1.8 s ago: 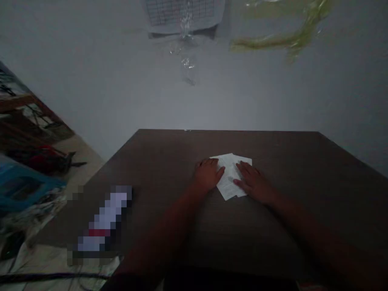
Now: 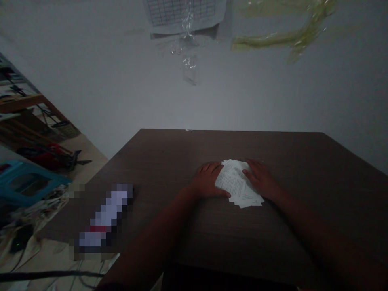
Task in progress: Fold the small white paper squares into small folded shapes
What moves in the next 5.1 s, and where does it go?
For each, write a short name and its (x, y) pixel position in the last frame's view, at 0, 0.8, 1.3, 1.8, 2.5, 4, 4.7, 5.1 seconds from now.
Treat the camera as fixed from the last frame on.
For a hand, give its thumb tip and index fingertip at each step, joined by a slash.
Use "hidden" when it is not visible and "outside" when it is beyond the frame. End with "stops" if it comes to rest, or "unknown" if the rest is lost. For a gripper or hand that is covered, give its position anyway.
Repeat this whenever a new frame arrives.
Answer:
pile of white paper squares: (239, 183) (238, 184) (232, 166) (230, 153) stops
single printed white paper square: hidden hidden hidden hidden (221, 166) (231, 187) stops
left hand: (227, 196)/(225, 167) (235, 201)/(232, 171) (232, 183)/(226, 165) (227, 164)/(222, 156) (218, 173)/(222, 176) (216, 188)/(217, 183) (218, 192)/(222, 185) (217, 193)/(223, 186)
right hand: (241, 170)/(239, 163) (239, 176)/(235, 164) (237, 177)/(233, 164) (233, 181)/(229, 169) (232, 180)/(229, 168) (243, 179)/(241, 175) (248, 182)/(242, 184) (240, 187)/(233, 184)

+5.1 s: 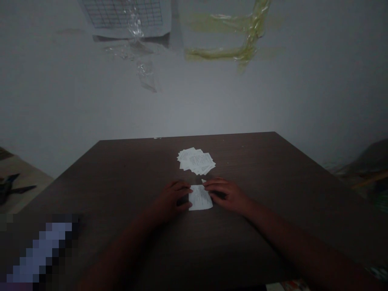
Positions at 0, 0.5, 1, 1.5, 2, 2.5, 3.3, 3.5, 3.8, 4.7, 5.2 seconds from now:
right hand: (208, 194)/(200, 192) (205, 199)/(199, 199) (204, 205)/(196, 201) (202, 208)/(193, 203) (202, 211)/(193, 205) (201, 210)/(191, 206) (200, 211)/(192, 205) (201, 211)/(191, 206) (201, 211)/(191, 206) (200, 211)/(190, 206) (201, 203)/(196, 204)

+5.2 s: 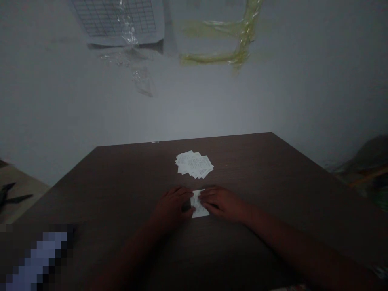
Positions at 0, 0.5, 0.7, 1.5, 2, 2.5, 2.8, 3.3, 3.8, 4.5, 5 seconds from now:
left hand: (189, 208)/(194, 196) (189, 208)/(195, 196) (190, 208)/(195, 197) (187, 210)/(194, 197) (186, 211)/(193, 197) (183, 203)/(191, 196) (183, 203)/(189, 199) (183, 204)/(190, 200) (189, 209)/(197, 201) stops
right hand: (200, 207)/(196, 208) (203, 195)/(202, 199) (203, 194)/(201, 196) (206, 210)/(198, 196) (207, 212)/(198, 196) (205, 211)/(198, 200) (204, 212)/(196, 200) (203, 212)/(195, 201) (203, 209)/(196, 200) (206, 196)/(205, 191) (208, 189)/(209, 187)

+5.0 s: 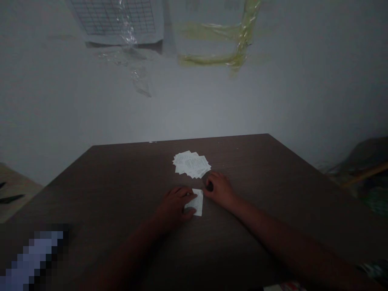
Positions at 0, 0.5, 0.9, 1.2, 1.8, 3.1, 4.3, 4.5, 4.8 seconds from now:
single printed white paper square: (195, 202) (194, 200) (195, 200) (196, 200) (194, 199) (192, 196) (192, 194) (192, 194) (196, 199)
left hand: (189, 210)/(197, 198) (191, 214)/(197, 198) (187, 212)/(198, 201) (187, 212)/(200, 198) (186, 211)/(199, 196) (177, 198)/(182, 198) (173, 194)/(177, 196) (178, 195)/(184, 195) (187, 200)/(194, 201)
right hand: (205, 188)/(207, 187) (201, 201)/(197, 197) (200, 208)/(195, 203) (200, 208)/(195, 204) (199, 203)/(195, 202) (201, 195)/(199, 199) (202, 193)/(200, 197) (201, 194)/(199, 199) (198, 198)/(197, 202)

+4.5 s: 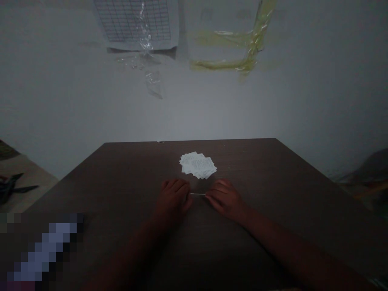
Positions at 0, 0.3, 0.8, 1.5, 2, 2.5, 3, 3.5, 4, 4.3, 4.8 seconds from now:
single printed white paper square: (197, 194) (201, 199) (197, 194) (202, 198) (201, 195) (200, 192) (197, 197) (198, 201) (200, 203) stops
left hand: (183, 194)/(190, 194) (192, 200)/(199, 202) (182, 195)/(185, 198) (193, 200)/(197, 204) (197, 198)/(200, 206) (189, 193)/(194, 196) (194, 210)/(200, 208) (196, 211)/(202, 216) (197, 214)/(205, 205) (200, 216)/(206, 198) (200, 216)/(205, 198)
right hand: (206, 195)/(204, 199) (203, 199)/(202, 203) (206, 194)/(204, 198) (206, 197)/(201, 198) (209, 196)/(205, 198) (215, 185)/(211, 188) (209, 196)/(207, 199) (207, 198)/(206, 194) (209, 195)/(208, 195) (207, 196)/(206, 198) (209, 208)/(208, 212)

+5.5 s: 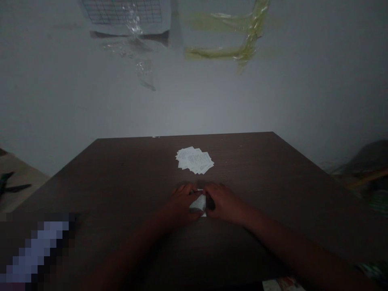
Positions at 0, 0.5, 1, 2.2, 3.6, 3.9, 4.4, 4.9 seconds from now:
right hand: (206, 210)/(202, 201) (205, 213)/(202, 201) (207, 218)/(202, 204) (207, 210)/(205, 202) (208, 208)/(209, 203) (208, 194)/(210, 191) (211, 195)/(212, 193) (212, 193)/(213, 191)

